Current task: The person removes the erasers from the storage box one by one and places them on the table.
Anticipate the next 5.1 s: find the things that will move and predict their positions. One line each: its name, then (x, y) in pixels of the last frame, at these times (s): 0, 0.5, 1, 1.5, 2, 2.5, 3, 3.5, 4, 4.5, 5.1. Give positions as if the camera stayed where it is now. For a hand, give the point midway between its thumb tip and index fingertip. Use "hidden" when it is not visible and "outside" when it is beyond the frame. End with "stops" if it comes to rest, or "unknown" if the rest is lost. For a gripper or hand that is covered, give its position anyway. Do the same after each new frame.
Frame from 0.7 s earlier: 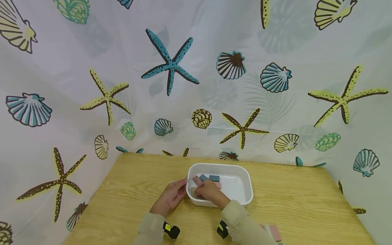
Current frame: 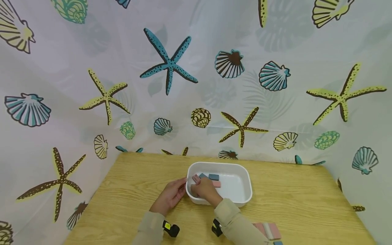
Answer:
tan eraser: (194, 191) (199, 180) (212, 178) (232, 184) (249, 203) (269, 233) hidden hidden hidden outside outside
right hand: (196, 185) (201, 175) (216, 173) (233, 179) (251, 196) (267, 223) (268, 237) (269, 238) (269, 237) (268, 213) (251, 185)

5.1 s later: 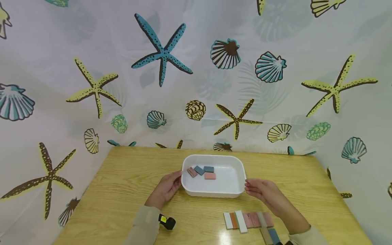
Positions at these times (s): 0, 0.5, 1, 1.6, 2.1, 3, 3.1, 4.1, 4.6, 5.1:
light pink eraser: (210, 176) (210, 176) (210, 176) (208, 177) (208, 177) (210, 177) (211, 180) (245, 220) (256, 229) (256, 235)
right hand: (246, 177) (225, 169) (214, 170) (209, 174) (207, 174) (209, 173) (211, 175) (243, 211) (254, 224) (254, 230)

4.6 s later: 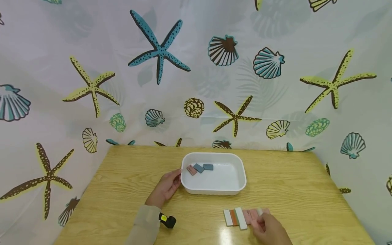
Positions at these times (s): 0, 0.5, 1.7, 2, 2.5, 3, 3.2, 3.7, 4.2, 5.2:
right hand: (253, 221) (253, 227) (252, 222) (255, 205) (250, 186) (230, 169) (224, 166) (216, 165) (209, 166) (212, 166)

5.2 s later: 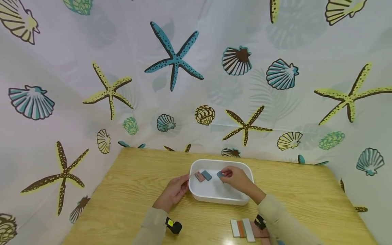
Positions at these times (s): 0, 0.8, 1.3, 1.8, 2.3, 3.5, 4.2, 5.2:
blue eraser: (221, 176) (243, 195) (262, 218) (263, 243) outside stops
right hand: (220, 173) (241, 189) (260, 215) (259, 238) (257, 243) (256, 239) (252, 189) (220, 172)

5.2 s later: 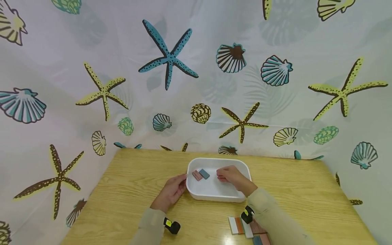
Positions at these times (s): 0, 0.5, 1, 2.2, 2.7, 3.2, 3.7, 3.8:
blue eraser: (204, 174) (204, 174) (203, 173) (201, 173) (208, 182) (226, 197) (240, 223) (241, 224)
right hand: (217, 169) (211, 169) (204, 170) (201, 168) (210, 178) (226, 190) (239, 214) (240, 216)

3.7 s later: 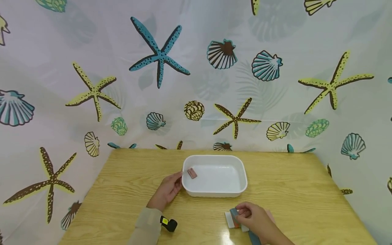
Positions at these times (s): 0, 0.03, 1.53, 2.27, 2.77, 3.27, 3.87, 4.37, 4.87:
blue eraser: (235, 217) (236, 218) (247, 239) stops
right hand: (234, 209) (235, 210) (245, 232) (244, 231) (241, 219) (243, 193) (224, 176) (205, 173) (195, 174)

